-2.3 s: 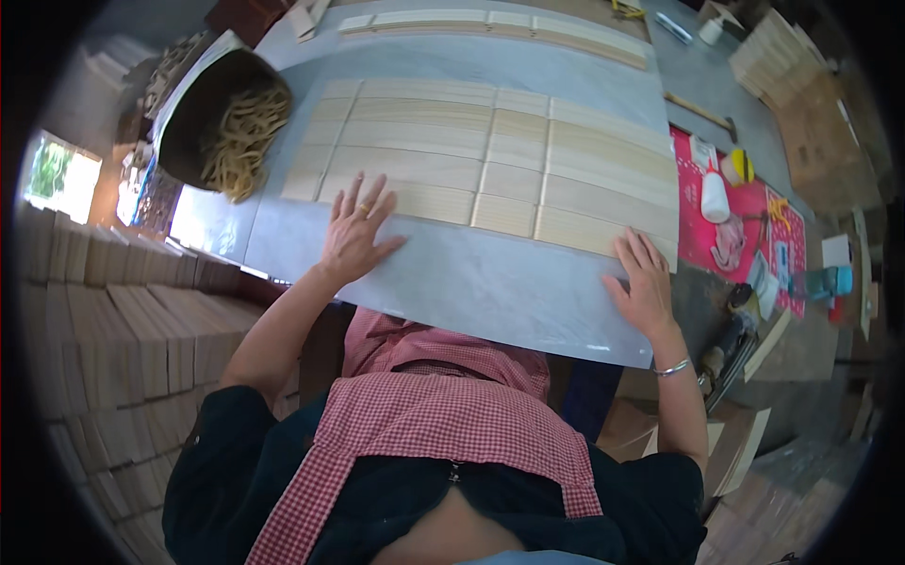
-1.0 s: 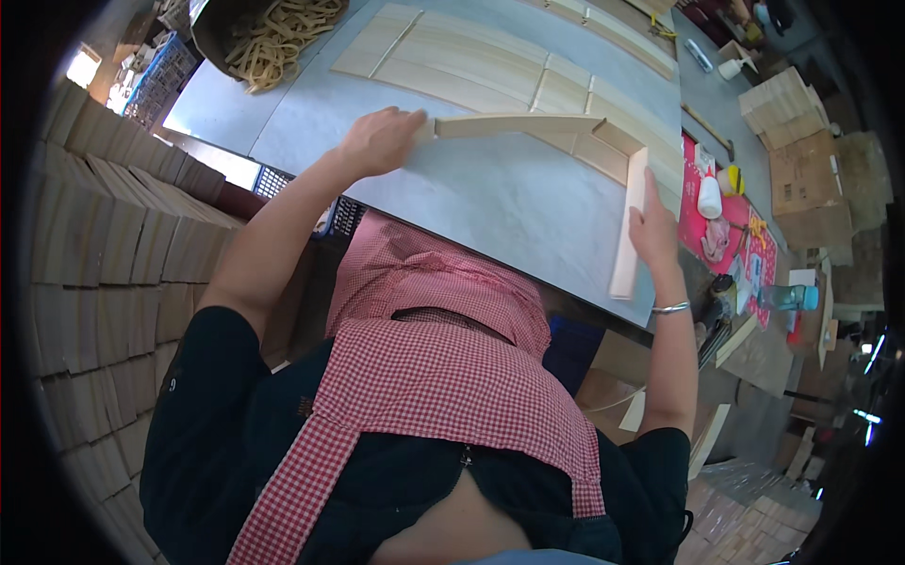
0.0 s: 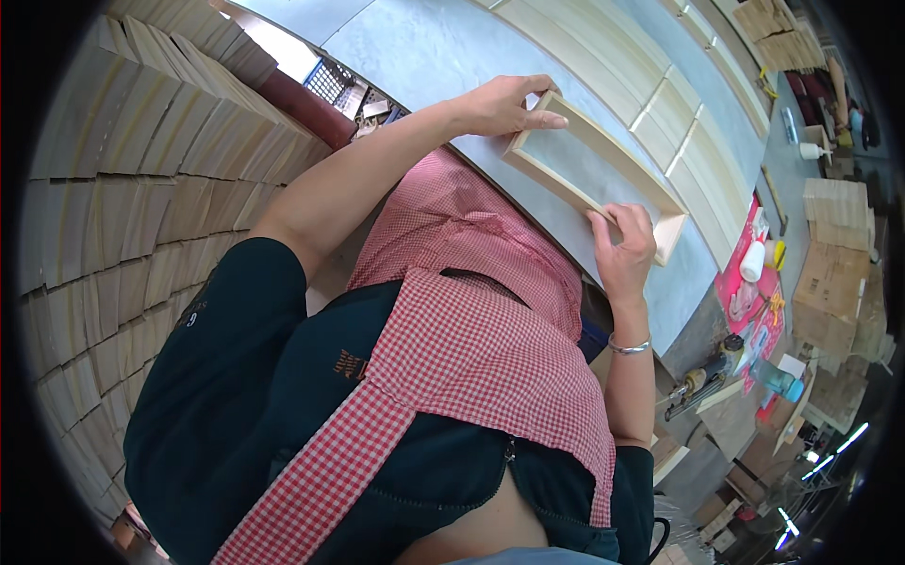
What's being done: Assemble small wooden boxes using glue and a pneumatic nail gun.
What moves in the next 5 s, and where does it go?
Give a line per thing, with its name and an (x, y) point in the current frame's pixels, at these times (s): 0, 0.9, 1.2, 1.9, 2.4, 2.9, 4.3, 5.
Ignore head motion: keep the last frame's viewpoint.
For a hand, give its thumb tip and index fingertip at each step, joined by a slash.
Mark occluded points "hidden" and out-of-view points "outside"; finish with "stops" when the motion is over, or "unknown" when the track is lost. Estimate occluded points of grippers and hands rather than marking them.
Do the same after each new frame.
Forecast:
grooved wooden strip folding into a box frame: (594, 177) (594, 171) (593, 171) (571, 173) (585, 165) (593, 186) (597, 182) (589, 186)
tan rubber band: hidden hidden hidden outside (613, 55) (543, 117) (515, 133) (502, 131)
left hand: (554, 127)/(549, 96) (516, 177)/(550, 106) (521, 184)/(553, 119) (519, 186)/(555, 120) (510, 174)/(549, 96) (508, 178)/(548, 98) (519, 132)/(520, 110) (502, 137)/(502, 139)
right hand: (593, 216)/(603, 210) (534, 183)/(519, 159) (530, 166)/(517, 143) outside (623, 25)/(625, 37) (551, 126)/(559, 129) (655, 265)/(662, 238) (654, 267)/(660, 235)

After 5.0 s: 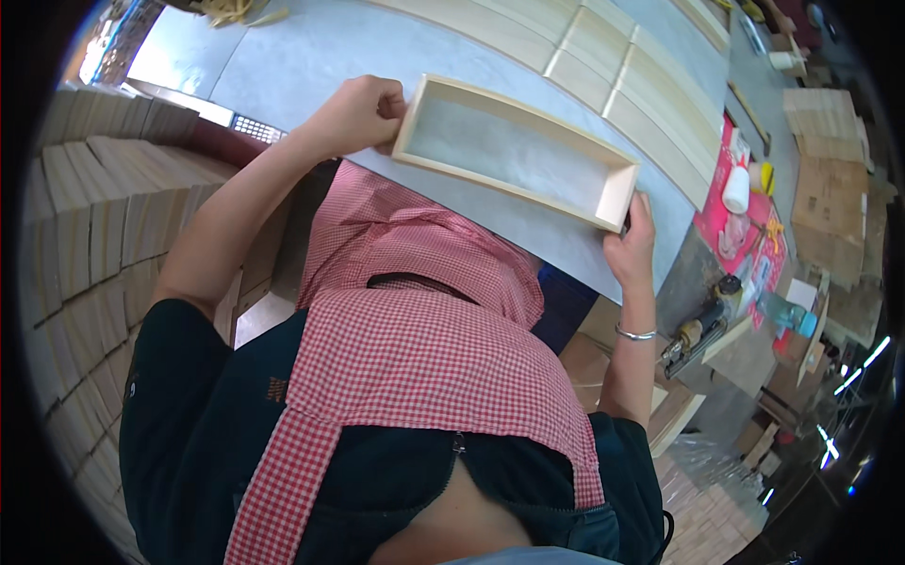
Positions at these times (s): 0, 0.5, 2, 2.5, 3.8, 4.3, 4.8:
tan rubber band: (403, 119) (502, 187) hidden hidden hidden hidden hidden
white glue bottle with red nozzle: (737, 188) (737, 188) (747, 190) (761, 196) (518, 161) (548, 143) (634, 211)
left hand: (404, 126)/(406, 127) (403, 108)/(404, 98) (336, 112)/(341, 92) (338, 113)/(350, 106) (431, 165)/(434, 125) (429, 169)/(433, 125) (421, 167)/(426, 124)
right hand: (617, 223)/(616, 187) (621, 220)/(622, 203) (735, 197)/(752, 204) (760, 194)/(763, 213) (512, 180)/(572, 145) (539, 152)/(597, 132) (631, 212)/(671, 209)

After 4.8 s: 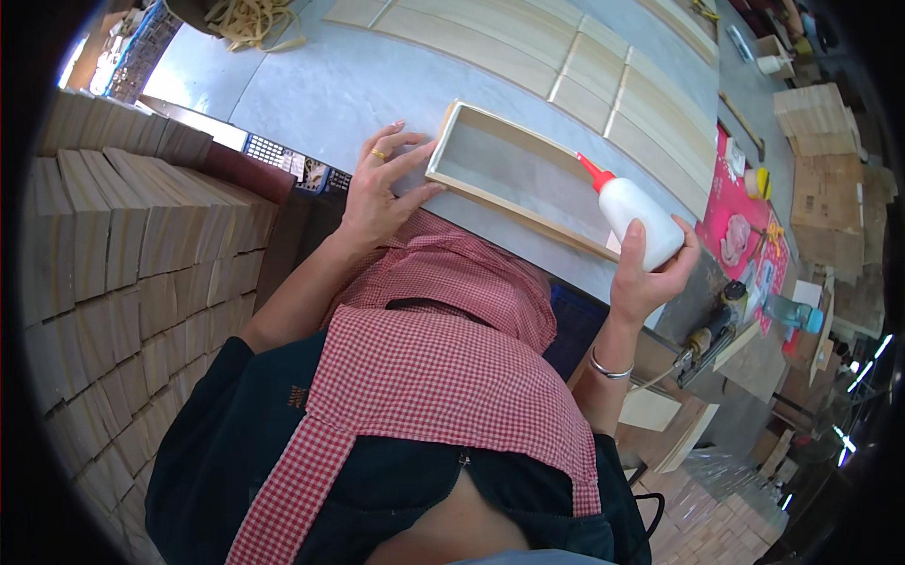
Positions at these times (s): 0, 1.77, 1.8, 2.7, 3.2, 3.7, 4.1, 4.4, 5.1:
grooved wooden strip folding into a box frame: (534, 179) (531, 180) (531, 181) (546, 191) (517, 215) stops
white glue bottle with red nozzle: (636, 219) (517, 228) (522, 230) (651, 322) (714, 282) (729, 191) (730, 200) stops
thin rectangular wooden panel: (649, 410) (649, 410) (649, 410) (649, 410) (649, 410) (649, 410) (649, 410) (649, 406) (604, 214)
left hand: (434, 190)/(438, 149) (434, 187)/(440, 148) (435, 187)/(441, 149) (422, 185)/(429, 148) (408, 190)/(415, 150) (374, 181)/(385, 144) (378, 164)/(374, 128) (389, 170)/(387, 127) (406, 136)/(448, 112)
right hand: (634, 222)/(671, 216) (523, 238)/(568, 213) (523, 238)/(568, 213) (657, 329)/(683, 325) (708, 289)/(724, 301) (723, 187)/(731, 193) (663, 389)/(657, 421) (643, 384)/(636, 414) (579, 302)/(649, 243)

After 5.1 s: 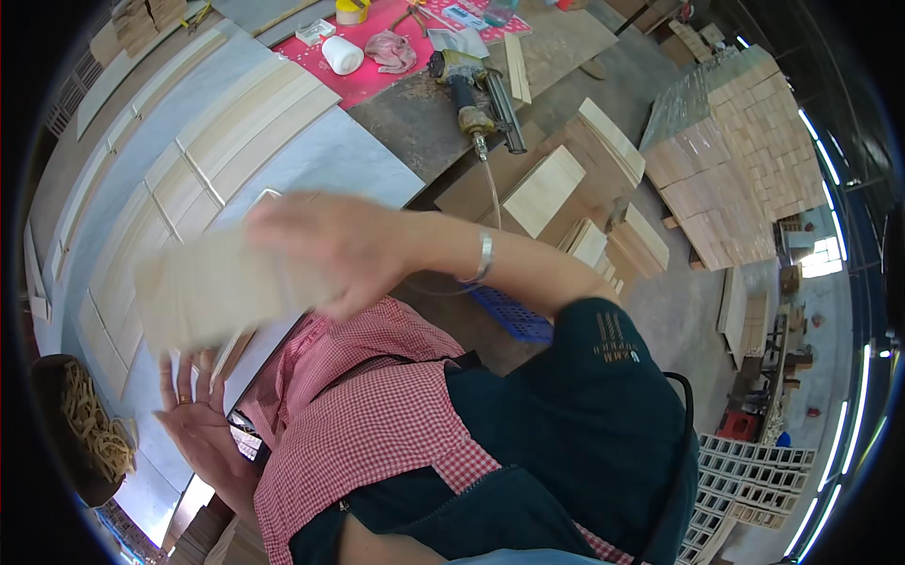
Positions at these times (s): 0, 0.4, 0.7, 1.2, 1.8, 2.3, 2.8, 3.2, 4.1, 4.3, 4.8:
thin rectangular wooden panel: (226, 282) (207, 284) (230, 278) (233, 296) (236, 299) (240, 285) (245, 282) (246, 284) (237, 271) (235, 269) (232, 283)
left hand: (178, 403)/(169, 365) (190, 400)/(184, 383) (229, 390)/(210, 382) (224, 378)/(215, 376) (227, 382)/(218, 382) (223, 387)/(214, 384) (224, 395)/(215, 393) (221, 401)/(213, 398) (219, 403)/(197, 395) (273, 285)/(237, 270) (293, 255)/(259, 241)
right hand: (322, 301)/(257, 237) (281, 238)/(209, 213) (289, 226)/(219, 211) (304, 241)/(240, 223) (292, 242)/(240, 224) (341, 215)/(333, 211) (338, 217)/(333, 215) (332, 221)/(331, 218) (290, 187)/(288, 183) (277, 196)/(276, 188) (273, 200)/(281, 198)

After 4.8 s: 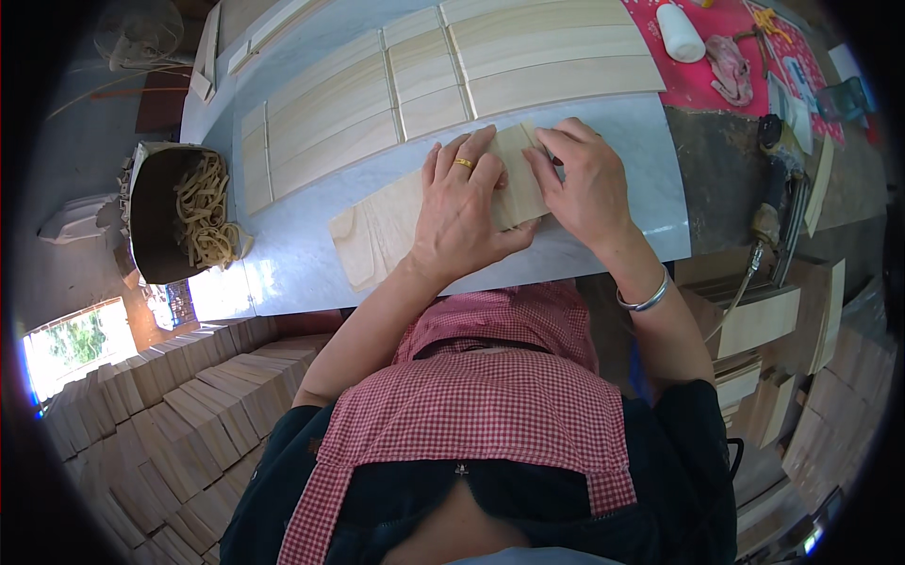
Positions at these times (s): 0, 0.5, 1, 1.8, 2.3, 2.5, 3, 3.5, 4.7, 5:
thin rectangular wooden panel: (438, 206) (438, 208) (448, 203) (447, 202) (442, 205) (439, 205) (442, 205) (443, 212) (461, 201) (462, 201)
yellow pneumatic nail gun: (782, 184) (782, 184) (782, 184) (782, 184) (782, 184) (782, 184) (782, 184) (782, 184) (701, 220) (686, 212)
left hand: (522, 223)/(496, 189) (532, 215)/(506, 181) (534, 214)/(507, 179) (534, 214)/(507, 181) (533, 217)/(509, 185) (532, 215)/(510, 184) (535, 211)/(512, 182) (541, 204)/(513, 177) (557, 196)/(536, 151) (559, 195)/(538, 150)
right hand: (535, 154)/(547, 159) (539, 156)/(545, 158) (577, 211)/(578, 211) (579, 207)/(582, 210) (550, 171)/(542, 139) (533, 161)/(533, 134) (554, 187)/(555, 172) (660, 193)/(667, 201) (666, 271)/(681, 263) (644, 270)/(661, 260)

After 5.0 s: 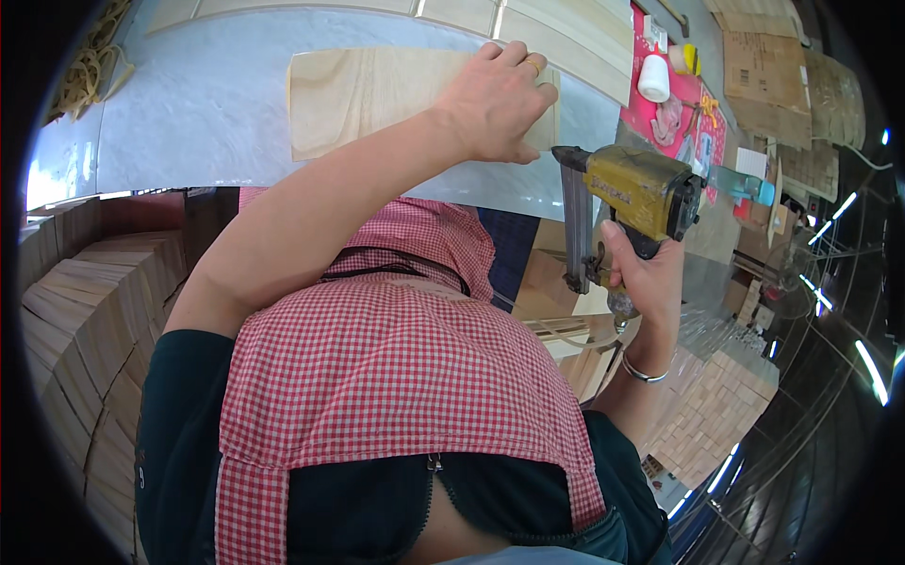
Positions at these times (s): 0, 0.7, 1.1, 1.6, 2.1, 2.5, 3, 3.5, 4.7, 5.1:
thin rectangular wooden panel: (421, 102) (421, 106) (423, 107) (423, 109) (422, 109) (425, 108) (410, 92) (413, 92) (413, 88) (397, 72)
yellow pneumatic nail gun: (632, 198) (637, 166) (634, 158) (640, 111) (639, 96) (641, 85) (589, 175) (570, 172) (423, 176) (407, 166)
left hand: (527, 139)/(531, 95) (527, 143)/(531, 99) (527, 146)/(532, 98) (528, 142)/(530, 89) (529, 147)/(530, 90) (428, 152)/(439, 68) (336, 123)/(352, 65) (348, 126)/(357, 70) (336, 140)/(344, 67) (342, 139)/(329, 27)
right hand: (607, 227)/(613, 223) (609, 196)/(614, 205) (611, 187)/(616, 200) (622, 142)/(627, 153) (625, 130)/(631, 142) (634, 123)/(643, 127) (573, 212)/(585, 204) (553, 211)/(567, 207) (423, 234)/(458, 182) (407, 216)/(444, 199)

